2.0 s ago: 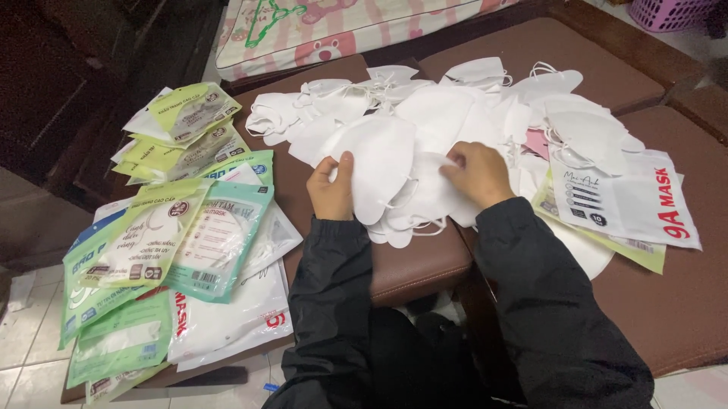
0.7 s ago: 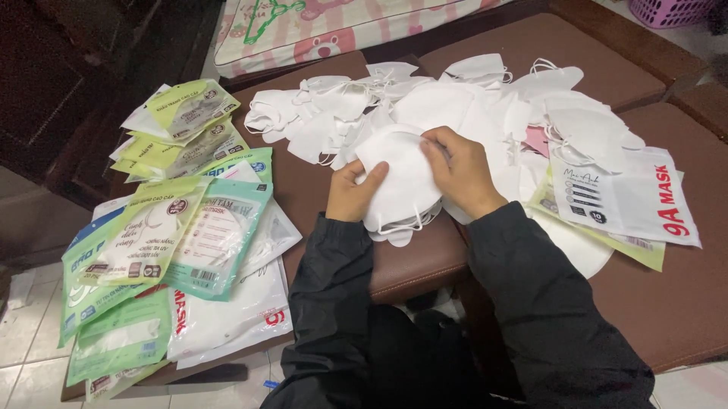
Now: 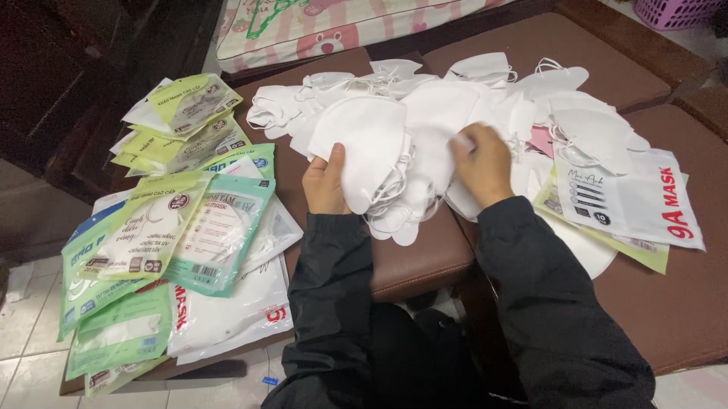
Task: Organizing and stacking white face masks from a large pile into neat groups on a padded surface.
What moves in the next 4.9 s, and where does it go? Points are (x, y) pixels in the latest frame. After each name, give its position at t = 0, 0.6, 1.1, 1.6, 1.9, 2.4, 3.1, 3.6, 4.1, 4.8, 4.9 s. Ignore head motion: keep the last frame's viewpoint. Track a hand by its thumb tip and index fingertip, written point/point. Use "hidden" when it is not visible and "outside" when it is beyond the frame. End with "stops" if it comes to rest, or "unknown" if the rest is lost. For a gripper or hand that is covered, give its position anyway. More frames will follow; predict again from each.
stack of white face masks: (362, 148) (388, 154) (341, 136) (367, 144) (385, 152) (357, 139) (390, 149) (370, 145) (371, 147) (354, 138) (341, 135)
white face mask: (427, 165) (403, 161) hidden hidden hidden hidden hidden hidden hidden hidden hidden
white face mask: hidden hidden (413, 182) (468, 101) (396, 153) hidden hidden hidden hidden hidden hidden
white face mask: hidden hidden hidden hidden hidden (417, 192) (405, 154) hidden hidden hidden hidden
white face mask: hidden hidden hidden hidden hidden hidden (439, 212) (434, 208) (492, 87) (353, 137) hidden
left hand: (336, 146)/(337, 145) (373, 153)/(363, 150) (318, 143)/(313, 139) (342, 145)/(333, 142) (372, 151)/(362, 149) (339, 143)/(327, 142) (367, 147)/(362, 150) (347, 144)/(336, 144) (350, 146)/(339, 145) (334, 141)/(321, 145) (318, 139)/(302, 143)
right hand: (455, 144)/(461, 139) (432, 141)/(435, 140) (431, 180)/(441, 161) (506, 109)/(507, 106) (439, 137)/(442, 136) (428, 167)/(434, 160) (450, 133)/(455, 131) (430, 181)/(448, 154) (528, 101)/(531, 102) (432, 140)/(441, 138) (407, 168)/(434, 159)

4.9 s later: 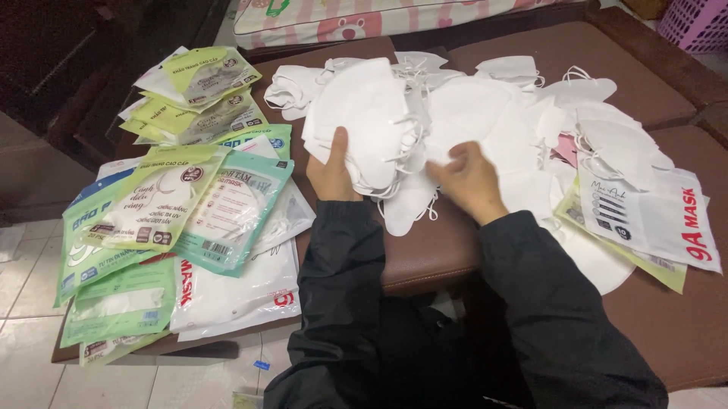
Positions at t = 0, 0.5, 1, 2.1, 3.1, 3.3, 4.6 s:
stack of white face masks: (364, 123) (401, 144) (405, 156) (414, 155) (406, 153) (410, 153) (420, 161)
white face mask: hidden (480, 126) (477, 132) (442, 144) hidden hidden hidden
white face mask: hidden hidden hidden hidden (477, 138) (493, 115) (425, 149)
left hand: (342, 125)/(322, 128) (382, 138)/(365, 134) (393, 147)/(373, 143) (397, 144)/(385, 136) (383, 146)/(366, 108) (391, 148)/(361, 107) (392, 140)/(386, 141)
right hand: (427, 163)/(454, 157) (515, 127)/(521, 119) (501, 138)/(523, 119) (479, 142)/(482, 142) (483, 149)/(517, 128) (531, 126)/(533, 123) (468, 140)/(467, 140)

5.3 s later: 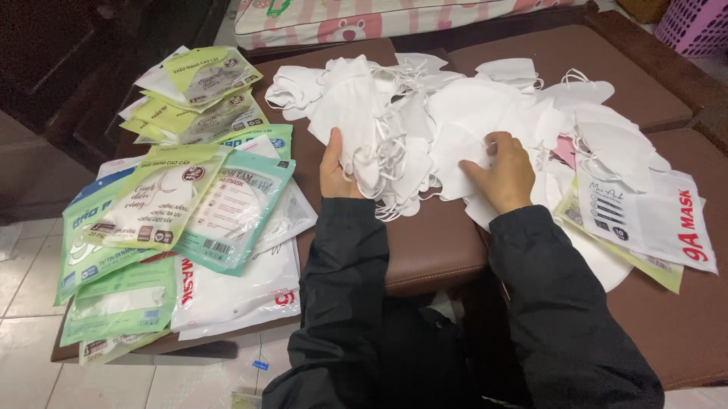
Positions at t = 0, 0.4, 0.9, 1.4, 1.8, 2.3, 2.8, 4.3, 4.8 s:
stack of white face masks: (355, 125) (393, 138) (419, 164) (388, 133) (390, 134) (399, 142) (408, 153) (399, 153) (399, 150)
white face mask: (469, 134) (480, 122) (427, 159) hidden hidden hidden hidden hidden hidden
white face mask: hidden hidden hidden hidden hidden hidden hidden (465, 108) (399, 148)
left hand: (334, 132)/(351, 115) (382, 139)/(376, 136) (411, 153)/(408, 154) (365, 134)/(363, 134) (366, 133)/(361, 134) (381, 136)/(377, 136) (397, 146)/(392, 146) (372, 127)/(383, 133) (380, 143)/(334, 107)
right hand: (467, 164)/(490, 142) (519, 117)/(525, 113) (459, 137)/(461, 132) (477, 161)/(475, 156) (511, 127)/(521, 132) (503, 149)/(531, 120) (517, 117)/(529, 114) (485, 132)/(491, 131) (503, 146)/(519, 128)

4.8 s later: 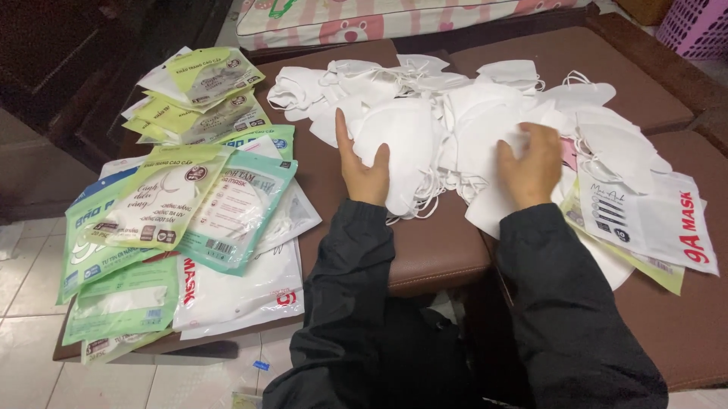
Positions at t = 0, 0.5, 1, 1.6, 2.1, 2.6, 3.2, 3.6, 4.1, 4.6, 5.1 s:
stack of white face masks: (400, 150) (408, 153) (407, 154) (407, 153) (409, 153) (410, 153) (407, 155) (411, 158) (418, 154) (408, 152) (426, 156)
white face mask: (483, 145) (484, 147) (483, 150) (481, 153) (482, 153) (483, 154) (532, 94) (440, 140) (422, 149) hidden hidden
white face mask: hidden hidden hidden hidden hidden hidden hidden hidden hidden (481, 132) (434, 156)
left hand: (381, 143)/(336, 106) (390, 150)/(397, 139) (391, 150)/(399, 139) (390, 151)/(399, 140) (390, 150)/(400, 139) (391, 149)/(400, 139) (393, 148)/(398, 139) (395, 143)/(400, 140) (391, 142)/(396, 144) (377, 141)/(385, 144) (402, 141)/(405, 130)
right hand: (504, 146)/(520, 128) (520, 151)/(523, 145) (506, 159)/(519, 145) (501, 163)/(512, 151) (501, 162)/(511, 151) (503, 161)/(510, 156) (561, 109)/(567, 111) (470, 138)/(473, 136) (462, 144)/(485, 123) (531, 119)/(534, 129) (477, 135)/(483, 136)

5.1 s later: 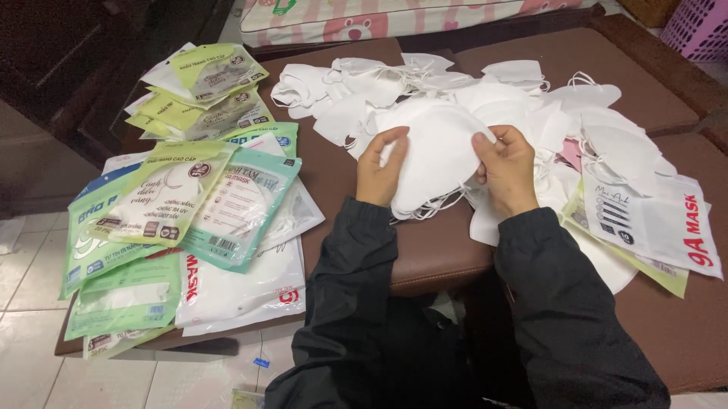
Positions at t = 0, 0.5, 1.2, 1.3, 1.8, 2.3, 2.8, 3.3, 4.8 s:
stack of white face masks: (427, 153) (380, 128) (368, 126) (383, 130) (365, 132) (353, 128) (350, 129) (344, 131) (385, 142)
white face mask: (435, 153) (382, 125) (370, 124) (385, 127) hidden hidden hidden hidden hidden
white face mask: hidden (500, 206) (499, 187) (486, 169) (371, 148) (359, 142) (358, 145) (354, 143) (390, 155)
bunch of white face masks: hidden hidden hidden hidden hidden (501, 114) (501, 114) (495, 124) (511, 95)
left hand: (403, 138)/(406, 127) (362, 135)/(358, 122) (356, 135)/(355, 123) (371, 132)/(371, 122) (344, 138)/(343, 137) (330, 140)/(326, 137) (329, 142)/(324, 137) (327, 146)/(318, 142) (365, 143)/(349, 131)
right hand: (478, 133)/(484, 134) (507, 180)/(495, 160) (518, 162)/(512, 152) (511, 147)/(508, 137) (448, 127)/(462, 111) (433, 151)/(446, 136) (417, 175)/(438, 145) (520, 125)/(549, 74) (505, 122)/(552, 92)

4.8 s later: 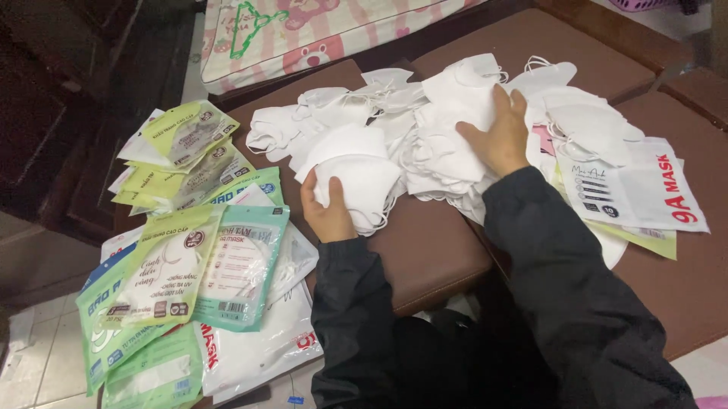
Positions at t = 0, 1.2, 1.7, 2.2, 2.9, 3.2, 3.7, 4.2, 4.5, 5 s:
stack of white face masks: (350, 170) (384, 189) (365, 171) (367, 172) (392, 185) (364, 170) stops
white face mask: hidden (402, 194) (369, 180) hidden hidden hidden hidden hidden hidden hidden
white face mask: hidden hidden (433, 153) (439, 150) (400, 194) hidden hidden hidden hidden hidden
white face mask: hidden hidden hidden hidden hidden (439, 164) (439, 164) (439, 164) (437, 165) (410, 176)
left hand: (331, 177)/(314, 168) (353, 169)/(372, 172) (340, 171)/(339, 171) (347, 170)/(347, 171) (384, 181)/(377, 175) (342, 171)/(336, 171) stops
right hand: (461, 127)/(498, 89) (405, 171)/(407, 164) (433, 170)/(452, 138) (458, 134)/(462, 126) (408, 174)/(412, 166) (451, 153)/(468, 128) (454, 159)/(469, 139) (455, 162)/(465, 143) (458, 151)/(460, 145) (425, 148)/(427, 143)

